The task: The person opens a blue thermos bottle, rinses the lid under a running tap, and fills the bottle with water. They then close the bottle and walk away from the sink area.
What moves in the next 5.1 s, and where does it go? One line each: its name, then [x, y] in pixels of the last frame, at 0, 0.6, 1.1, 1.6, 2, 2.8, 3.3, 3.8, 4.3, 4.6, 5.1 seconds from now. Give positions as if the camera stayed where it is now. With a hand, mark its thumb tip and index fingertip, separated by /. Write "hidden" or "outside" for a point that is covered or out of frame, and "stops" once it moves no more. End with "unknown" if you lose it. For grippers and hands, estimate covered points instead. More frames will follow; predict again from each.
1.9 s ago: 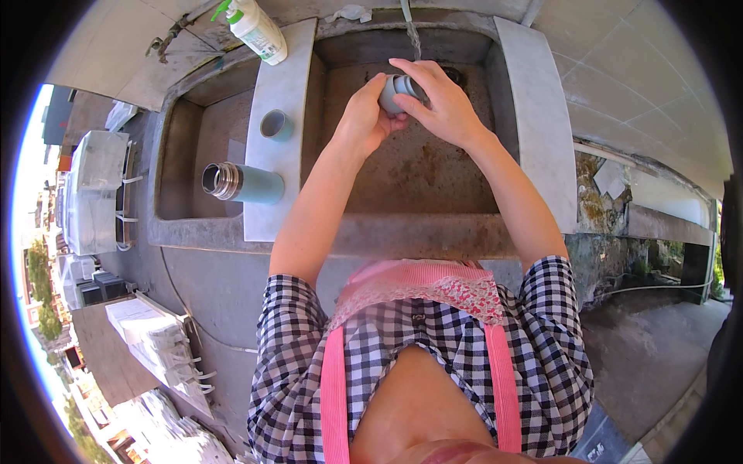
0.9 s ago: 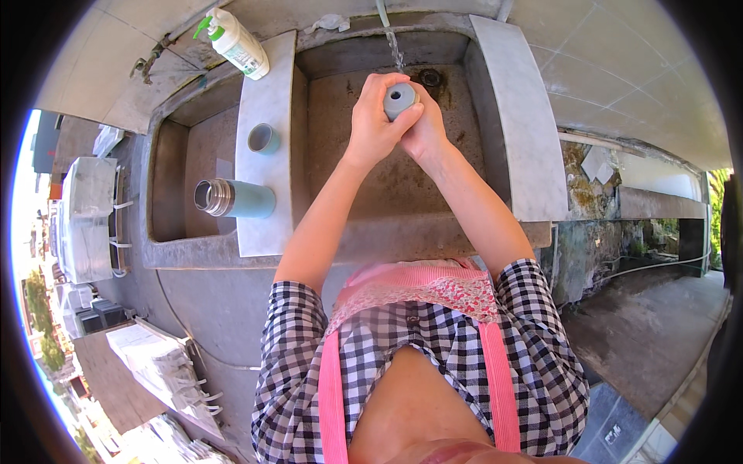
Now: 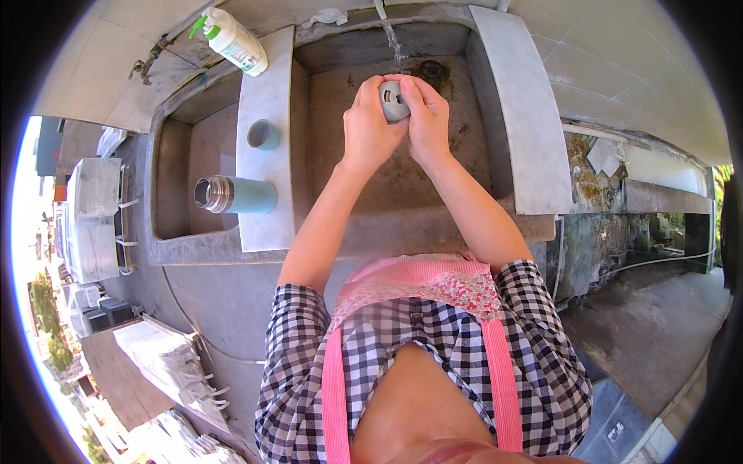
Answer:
gray-blue thermos stopper lid: [394, 100] [390, 103] [376, 96] [395, 55] [391, 51] [383, 61] [379, 66] [388, 56] [383, 59] [377, 72] [400, 61]
left hand: [408, 111]/[381, 78] [400, 114]/[379, 84] [384, 112]/[370, 91] [393, 57]/[388, 44] [384, 42]/[393, 46] [376, 44]/[390, 48] [368, 57]/[382, 60] [390, 53]/[389, 63] [391, 60]/[378, 49] [372, 53]/[377, 61] [391, 60]/[396, 47]
right hand: [403, 81]/[387, 77] [379, 87]/[379, 86] [373, 105]/[378, 81] [402, 46]/[387, 47] [389, 48]/[388, 40] [386, 44]/[378, 41] [381, 38]/[372, 48] [400, 43]/[384, 48] [394, 47]/[381, 49] [385, 53]/[382, 57] [401, 52]/[390, 59]

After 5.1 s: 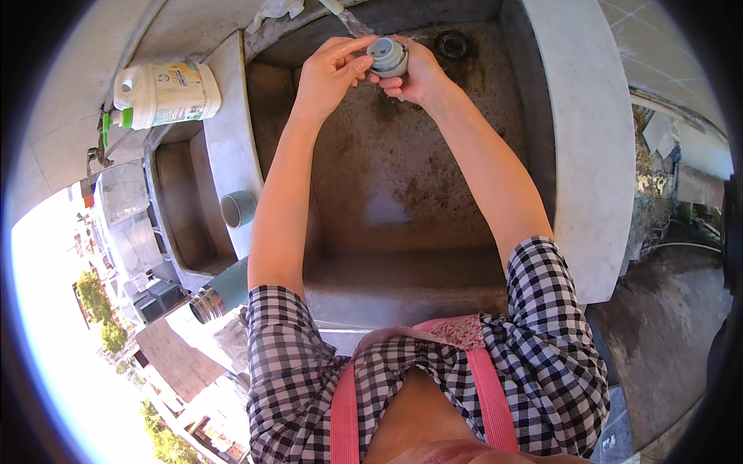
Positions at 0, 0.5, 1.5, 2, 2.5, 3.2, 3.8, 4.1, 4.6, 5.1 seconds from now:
gray-blue thermos stopper lid: [388, 57] [372, 56] [372, 54] [371, 47] [374, 52] [377, 60] [378, 42] [377, 55] [378, 54] [375, 62]
left hand: [371, 63]/[376, 37] [366, 51]/[364, 36] [363, 62]/[361, 38] [345, 28]/[354, 25] [367, 32]/[355, 32] [350, 37]/[363, 42] [359, 32]/[381, 46] [349, 49]/[374, 63] [359, 69]/[371, 76] [356, 207]/[351, 208]
right hand: [390, 37]/[373, 56] [392, 29]/[374, 49] [382, 25]/[371, 53] [380, 25]/[363, 37] [373, 29]/[357, 39] [364, 23]/[352, 34] [383, 20]/[381, 19] [391, 29]/[367, 42] [390, 37]/[372, 37] [355, 64]/[373, 48]

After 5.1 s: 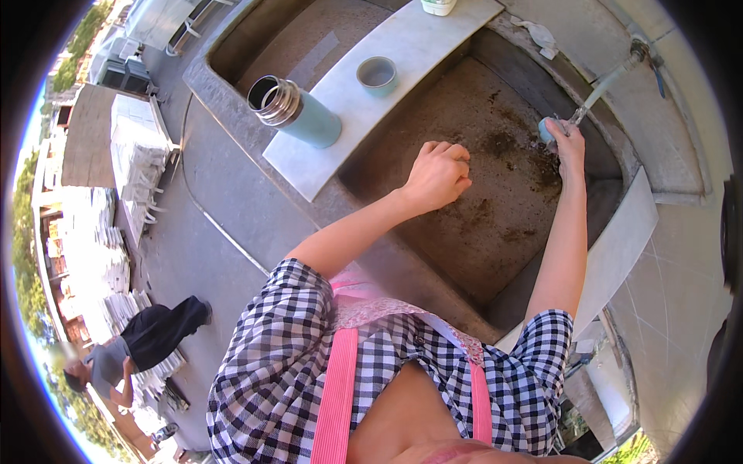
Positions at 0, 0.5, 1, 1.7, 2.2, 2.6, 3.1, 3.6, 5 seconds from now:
gray-blue thermos stopper lid: [549, 130] [541, 190] [406, 55] [366, 70] stops
blue thermos bottle with steel neck: [297, 114] [297, 114] [297, 114] [310, 106] [436, 172] [484, 246] [424, 192] [423, 152] [416, 132]
left hand: [466, 183]/[460, 179] [289, 158]/[284, 150] [301, 135]/[274, 99] [336, 125]/[304, 87] [461, 206]/[467, 118] [485, 285]/[548, 224] [442, 227]/[470, 152] [461, 180]/[454, 119] [453, 152]/[448, 102]
right hand: [546, 119]/[554, 122] [535, 194]/[544, 185] [388, 60]/[411, 41] [347, 89]/[378, 49] [437, 183]/[460, 108] [516, 268]/[552, 168] [484, 220]/[468, 137] [463, 148]/[471, 118] [469, 110]/[478, 94]

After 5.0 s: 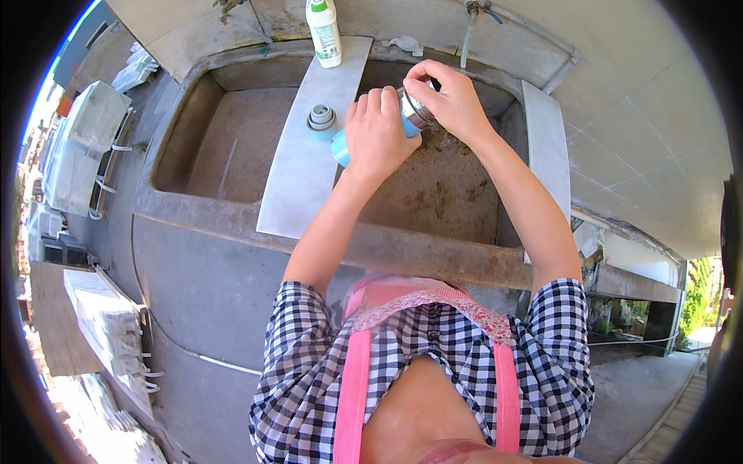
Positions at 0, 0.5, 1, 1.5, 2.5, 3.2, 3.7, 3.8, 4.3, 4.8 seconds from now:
blue thermos bottle with steel neck: [387, 123] [402, 127] [389, 127] [377, 126] [396, 111] [412, 145] stops
left hand: [410, 129]/[395, 96] [420, 144]/[397, 111] [409, 139]/[381, 104] [399, 134]/[382, 103] [420, 116]/[378, 81] [392, 122]/[407, 92] [392, 129]/[405, 93] [392, 130]/[403, 92] [394, 135]/[403, 99] [393, 140]/[405, 101]
right hand: [411, 91]/[409, 82] [434, 103]/[413, 84] [421, 99]/[392, 88] [424, 97]/[394, 74] [390, 148]/[400, 85] [425, 178]/[393, 124] [420, 180]/[390, 123] [418, 179]/[390, 122] [417, 182]/[390, 125] [411, 180]/[392, 120]

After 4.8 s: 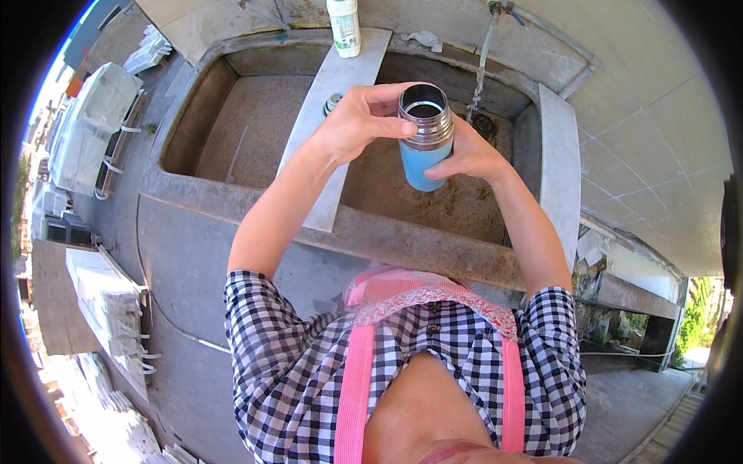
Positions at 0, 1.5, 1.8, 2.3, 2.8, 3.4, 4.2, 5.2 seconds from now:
blue thermos bottle with steel neck: [426, 139] [424, 123] [421, 122] [413, 117] [418, 124] [453, 129] [449, 127] [462, 115]
left hand: [415, 131]/[428, 94] [409, 137]/[432, 82] [418, 141]/[428, 84] [419, 109]/[413, 79] [426, 97]/[429, 74] [479, 127]/[465, 89] [466, 119]/[445, 107] [472, 90]/[456, 84]
right hand: [428, 173]/[412, 112] [418, 167]/[427, 112] [414, 155]/[437, 107] [405, 163]/[436, 117] [410, 169]/[424, 125] [436, 174]/[454, 123] [438, 155]/[459, 136] [456, 137]/[465, 120]

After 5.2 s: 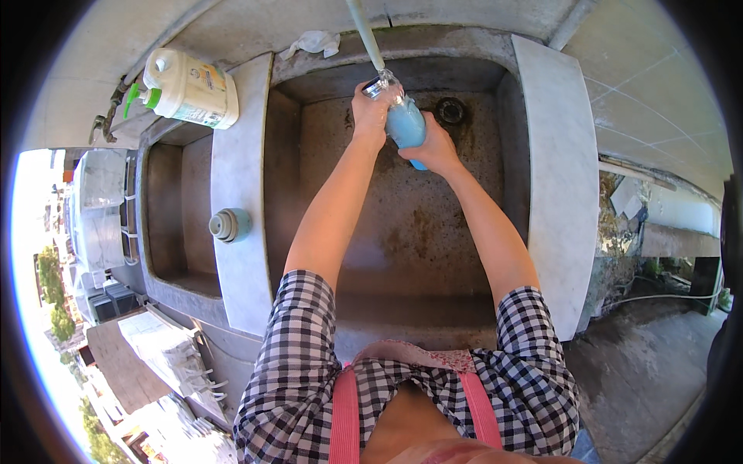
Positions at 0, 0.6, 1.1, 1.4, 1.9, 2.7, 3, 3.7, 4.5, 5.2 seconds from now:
blue thermos bottle with steel neck: [402, 119] [408, 149] [395, 142] [399, 135] [405, 142] [398, 124] [402, 127] [380, 129] [412, 124] [404, 136]
left hand: [400, 84]/[382, 79] [392, 101]/[415, 94] [391, 101]/[379, 98] [399, 90]/[385, 88] [389, 126]/[402, 99] [399, 100]/[377, 99] [402, 99]/[390, 93] [377, 93]/[360, 92] [395, 119]/[390, 99] [398, 113]/[402, 103]
right hand: [403, 152]/[414, 119] [421, 177]/[393, 155] [397, 174]/[409, 140] [395, 166]/[410, 130] [406, 177]/[406, 134] [413, 147]/[429, 116] [408, 159]/[420, 120] [381, 136]/[392, 112] [401, 141]/[410, 119] [394, 156]/[404, 122]

